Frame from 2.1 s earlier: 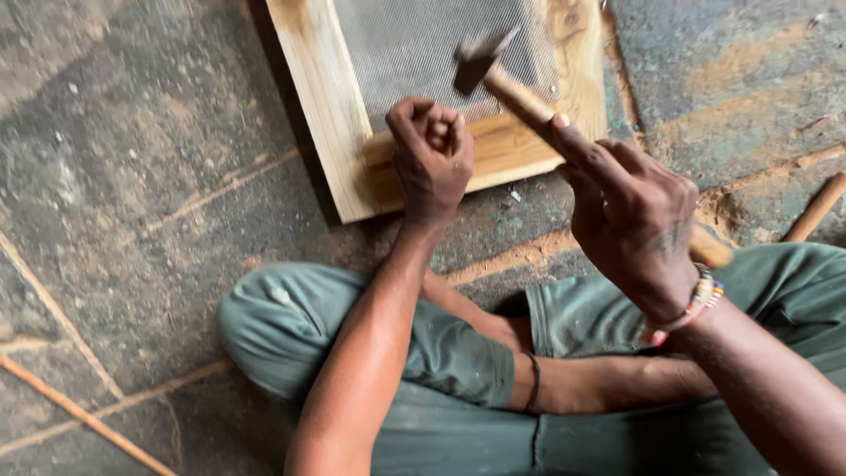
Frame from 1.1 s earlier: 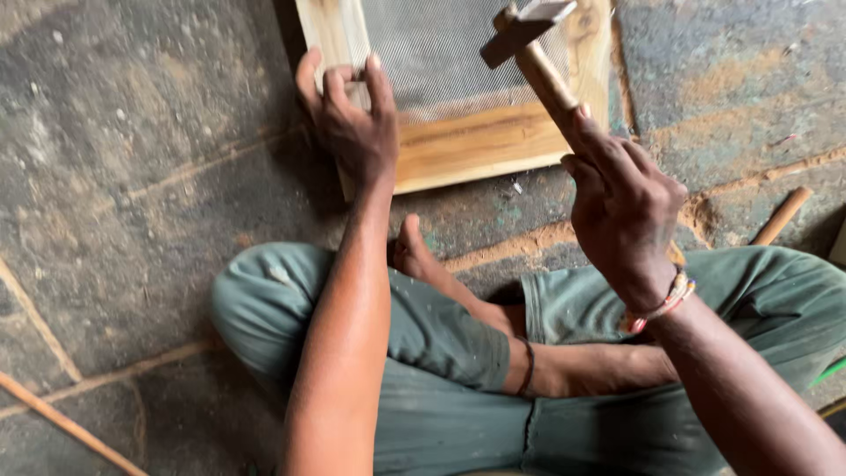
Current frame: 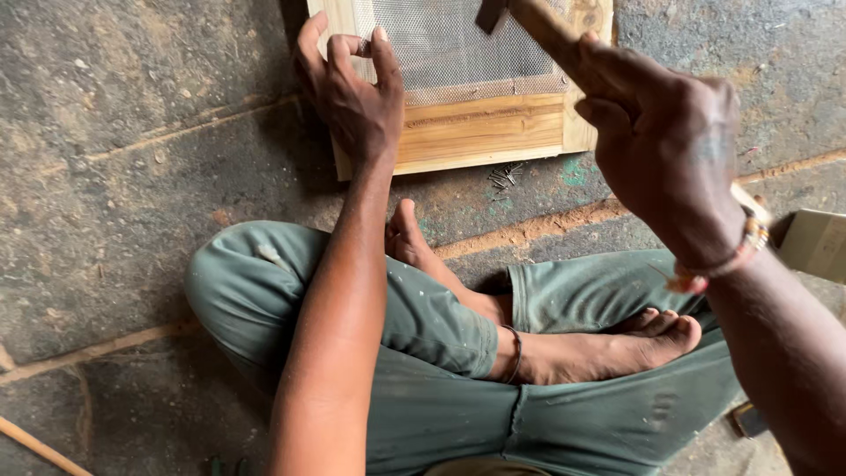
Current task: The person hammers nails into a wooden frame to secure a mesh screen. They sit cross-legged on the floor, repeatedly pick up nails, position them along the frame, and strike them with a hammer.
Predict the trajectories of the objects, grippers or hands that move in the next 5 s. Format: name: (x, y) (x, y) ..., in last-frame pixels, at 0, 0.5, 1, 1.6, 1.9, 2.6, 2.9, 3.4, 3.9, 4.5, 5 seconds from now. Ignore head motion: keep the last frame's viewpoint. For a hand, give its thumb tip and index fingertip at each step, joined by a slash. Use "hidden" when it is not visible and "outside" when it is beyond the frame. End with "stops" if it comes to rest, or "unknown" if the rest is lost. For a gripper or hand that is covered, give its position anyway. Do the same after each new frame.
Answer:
hammer with wooden handle: (595, 77) (597, 85) (633, 83) (580, 106) (583, 109) (568, 141) (577, 140) (650, 132) (653, 156) (646, 164) (640, 155)
wooden frame with mesh screen: (465, 42) (464, 49) (467, 46) (465, 48) (466, 51) (459, 49) (462, 45) (486, 65) stops
left hand: (378, 39)/(361, 59) (379, 40)/(363, 59) (379, 37)/(362, 57) (382, 36)/(366, 57) (380, 38)/(363, 58) (374, 34)/(356, 53) (372, 39)/(354, 55) (493, 121)/(490, 115) (479, 203)/(477, 213) (488, 140)/(493, 134) (430, 90)/(428, 79)
right hand: (582, 93)/(562, 68) (592, 107)/(573, 71) (610, 69)/(570, 40) (577, 121)/(563, 80) (581, 128)/(556, 92) (572, 156)/(570, 127) (575, 160)/(574, 131) (638, 163)/(670, 127) (651, 157)/(665, 126) (641, 160)/(651, 133) (637, 153)/(647, 125)

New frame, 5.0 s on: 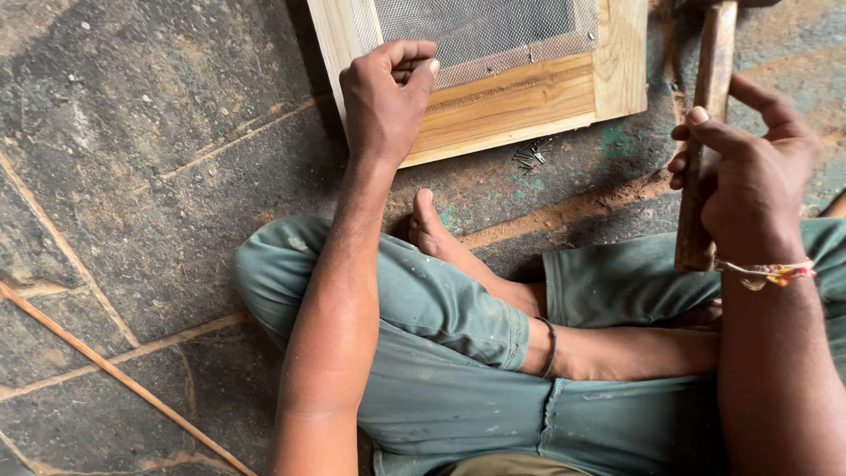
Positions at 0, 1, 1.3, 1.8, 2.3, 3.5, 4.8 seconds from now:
hammer with wooden handle: (709, 116) (705, 115) (658, 82) (539, 41) (525, 68) (512, 100) (494, 108)
wooden frame with mesh screen: (476, 29) (476, 29) (476, 29) (476, 29) (476, 29) (476, 29) (455, 10)
left hand: (428, 61)/(427, 49) (427, 66)/(416, 79) (425, 67)/(414, 84) (413, 75)/(404, 86) (415, 75)/(410, 81) (405, 77)/(405, 72) (375, 35)/(366, 63)
right hand: (699, 114)/(725, 73) (697, 116)/(720, 82) (635, 100)/(658, 47) (531, 73)/(557, 50) (505, 83)/(503, 58) (519, 129)/(512, 94) (497, 145)/(482, 111)

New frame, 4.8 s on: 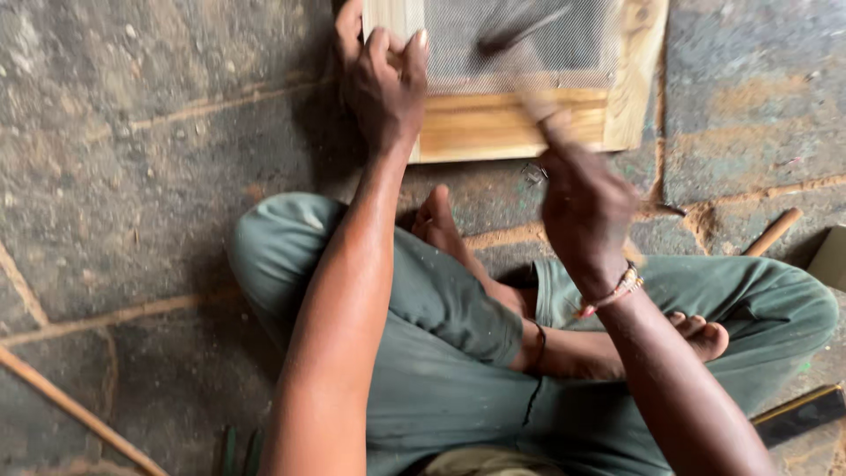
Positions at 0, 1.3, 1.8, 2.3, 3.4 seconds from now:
hammer with wooden handle: (555, 126) (563, 90) (560, 110) (591, 81) (559, 147)
left hand: (415, 45)/(393, 70) (421, 32)/(404, 63) (427, 26)/(404, 53) (429, 34)/(405, 58) (437, 39)/(412, 60)
right hand: (547, 158)/(548, 126) (573, 110)/(581, 76) (565, 114)/(567, 86) (576, 122)/(575, 95) (564, 162)/(555, 140)

